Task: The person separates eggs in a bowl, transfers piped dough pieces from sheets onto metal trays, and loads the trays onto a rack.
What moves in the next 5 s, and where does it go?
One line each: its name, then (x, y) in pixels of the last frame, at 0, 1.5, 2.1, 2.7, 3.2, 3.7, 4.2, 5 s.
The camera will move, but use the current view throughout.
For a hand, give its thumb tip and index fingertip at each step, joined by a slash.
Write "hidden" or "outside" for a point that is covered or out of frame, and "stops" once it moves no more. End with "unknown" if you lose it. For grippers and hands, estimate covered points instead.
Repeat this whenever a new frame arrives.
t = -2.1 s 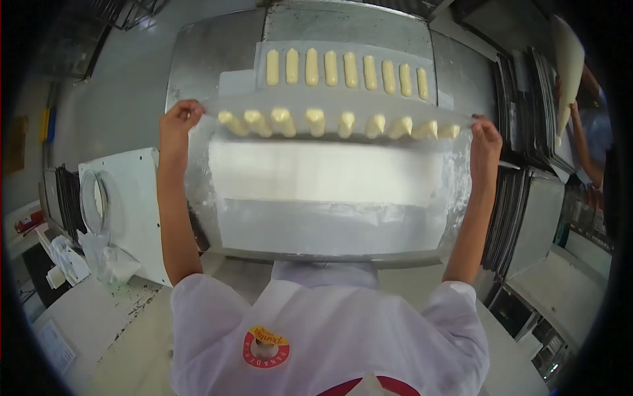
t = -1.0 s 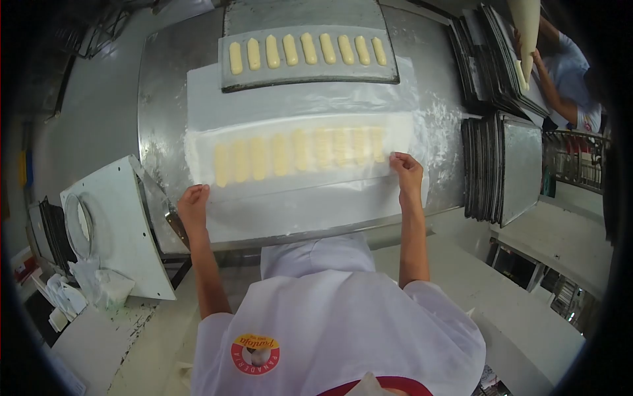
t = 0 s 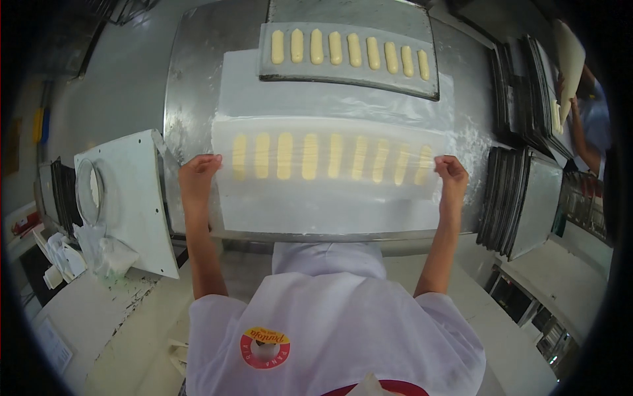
plastic sheet with piped dough: (326, 158) (324, 155) (328, 158) (349, 68) (349, 11) stops
plastic sheet with piped dough: (353, 50) (353, 50) (353, 50) (353, 50) (353, 50) (354, 52) (360, 55) (341, 149)
left hand: (220, 157)/(217, 159) (230, 150)/(224, 151) (225, 141)/(218, 139) (213, 29)/(208, 32) (267, 10)/(265, 5) (268, 27)/(266, 24) (251, 39)/(250, 39) (233, 167)/(232, 161)
right hand: (437, 159)/(436, 159) (422, 156)/(423, 158) (426, 150)/(429, 153) (484, 74)/(485, 78) (431, 34)/(432, 32) (435, 50)/(434, 47) (457, 68)/(454, 68) (442, 177)/(439, 173)

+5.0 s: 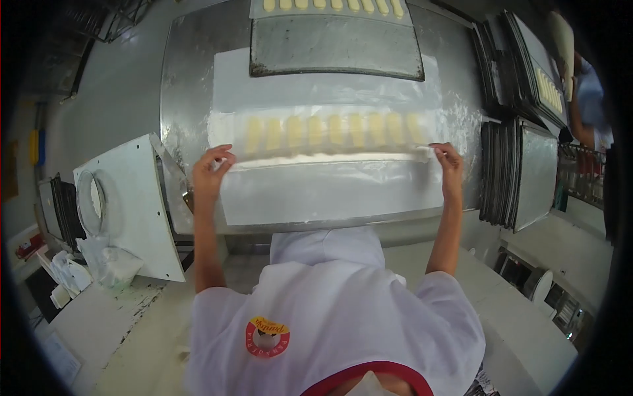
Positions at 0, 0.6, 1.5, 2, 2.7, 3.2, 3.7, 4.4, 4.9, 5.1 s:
plastic sheet with piped dough: (333, 133) (334, 138) (334, 139) (340, 137) (336, 136) (340, 135) (335, 134) (336, 139) (347, 107) (345, 15)
left hand: (230, 159)/(229, 153) (238, 170)/(232, 166) (239, 147)/(235, 149) (232, 145)/(228, 146) (234, 142)/(230, 142) (229, 141)/(226, 141) (240, 137)/(234, 138) (234, 138)/(228, 135) (213, 92)/(206, 93) (224, 29)/(217, 30)
right hand: (435, 151)/(432, 148) (422, 152)/(424, 150) (422, 131)/(421, 132) (437, 129)/(437, 130) (429, 130)/(429, 131) (439, 131)/(439, 131) (425, 130)/(425, 132) (429, 131)/(431, 131) (460, 96)/(464, 100) (460, 53)/(462, 55)

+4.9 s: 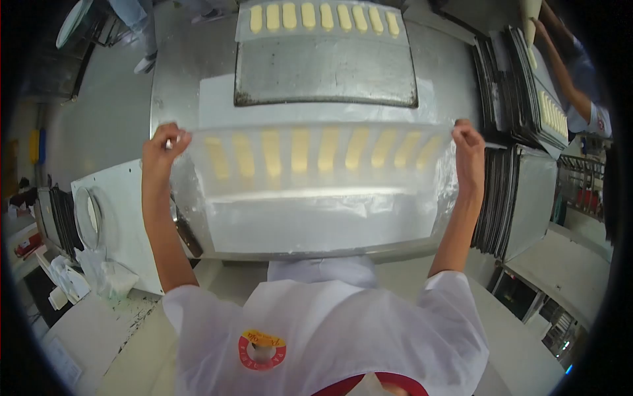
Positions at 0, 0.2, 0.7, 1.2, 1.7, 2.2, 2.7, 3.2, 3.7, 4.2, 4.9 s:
plastic sheet with piped dough: (324, 18) (324, 18) (324, 18) (324, 18) (320, 10) outside outside stops
plastic sheet with piped dough: (324, 153) (328, 46) (324, 66) (324, 66) (323, 46) outside outside stops
dark-rimmed metal baking tray: (325, 48) (325, 48) (325, 48) (324, 44) (322, 30) outside outside stops
left hand: (190, 138)/(183, 139) (197, 69)/(192, 69) (233, 94)/(226, 81) (230, 94)/(224, 82) (229, 74)/(230, 68) (249, 21)/(248, 17) (265, 5)/outside outside outside (145, 189)/(134, 181) (298, 244)/(292, 235)
right hand: (452, 134)/(456, 138) (457, 84)/(459, 86) (415, 97)/(418, 85) (418, 93)/(421, 91) (422, 67)/(419, 69) (435, 13)/(443, 17) outside outside outside (479, 203)/(485, 196) (467, 216)/(477, 209)

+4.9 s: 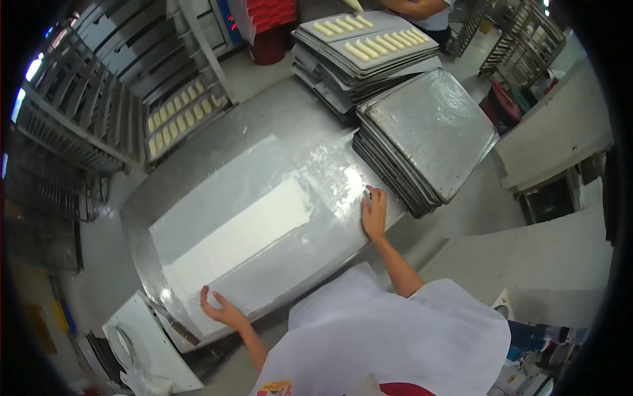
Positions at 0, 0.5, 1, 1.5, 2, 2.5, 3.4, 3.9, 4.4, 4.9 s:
left hand: (214, 295)/(206, 290) (240, 274)/(233, 266) (231, 275)/(225, 268) (235, 272)/(228, 265) (237, 303)/(229, 297) (239, 305)/(229, 299) (276, 249)/(268, 241) (350, 201)/(348, 191) (380, 89)/(380, 80) (360, 67)/(352, 63)
right hand: (367, 200)/(371, 187) (365, 202)/(371, 188) (364, 202)/(372, 187) (364, 200)/(371, 187) (356, 201)/(361, 188) (357, 202)/(362, 189) (361, 201)/(367, 188) (381, 199)/(376, 194) (442, 135)/(436, 133) (446, 47)/(444, 49)

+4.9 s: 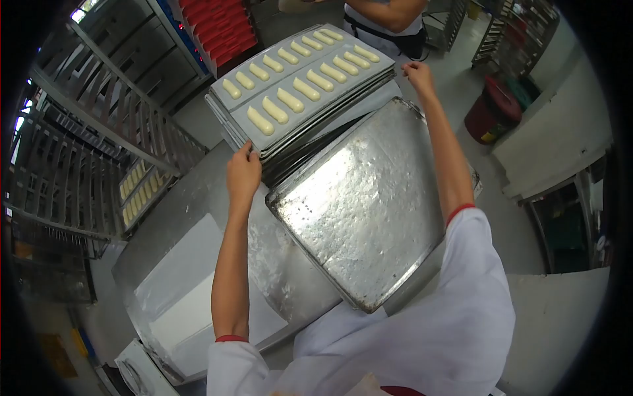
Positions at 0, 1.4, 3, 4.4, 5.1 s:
metal baking tray: (299, 76) (293, 67) hidden (160, 256) (163, 254)
plastic sheet with piped dough: (282, 60) (276, 55) hidden (147, 236) (152, 237)
plastic sheet with piped dough: (314, 86) (303, 75) hidden (175, 273) (177, 270)
left hand: (253, 152)/(248, 142) (242, 121)/(239, 133) unknown
right hand: (403, 65)/(401, 68) (393, 37)/(399, 46) unknown

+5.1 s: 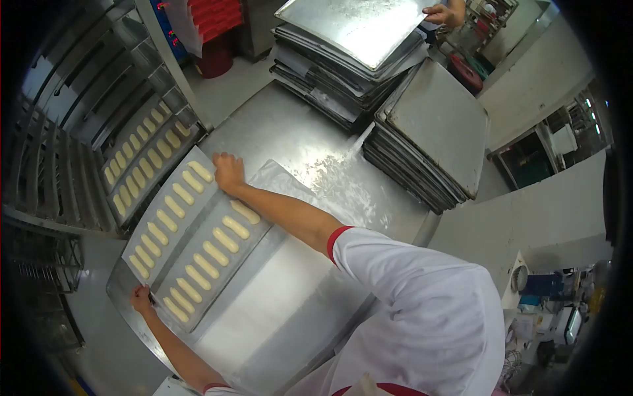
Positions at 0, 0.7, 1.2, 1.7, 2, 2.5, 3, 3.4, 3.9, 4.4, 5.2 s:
plastic sheet with piped dough: (170, 218) (170, 223) (170, 223) (170, 223) (170, 223) (170, 223) (170, 223) (170, 223) (173, 223) (170, 248) (262, 317)
empty metal baking tray: (356, 20) (356, 20) (369, 27) (398, 16) (453, 54) (454, 129) (447, 130) stops
left hand: (144, 284)/(141, 286) (146, 294)/(140, 291) (149, 319)/(141, 316) (209, 375)/(200, 372) (224, 379)/(214, 375) (216, 358)/(207, 353) (189, 360)/(186, 356) (130, 285)/(130, 286) (129, 263)/(126, 266) (130, 306)/(130, 306) (229, 374)/(225, 372)
right hand: (219, 170)/(217, 163) (256, 166)/(257, 152) (407, 52)/(398, 58) (419, 42)/(424, 46) (491, 104)/(488, 98) (494, 181)/(489, 174) (490, 176)/(491, 179) (246, 163)/(248, 157) (199, 153)/(201, 150) (225, 165)/(223, 162) (332, 261)/(334, 259)

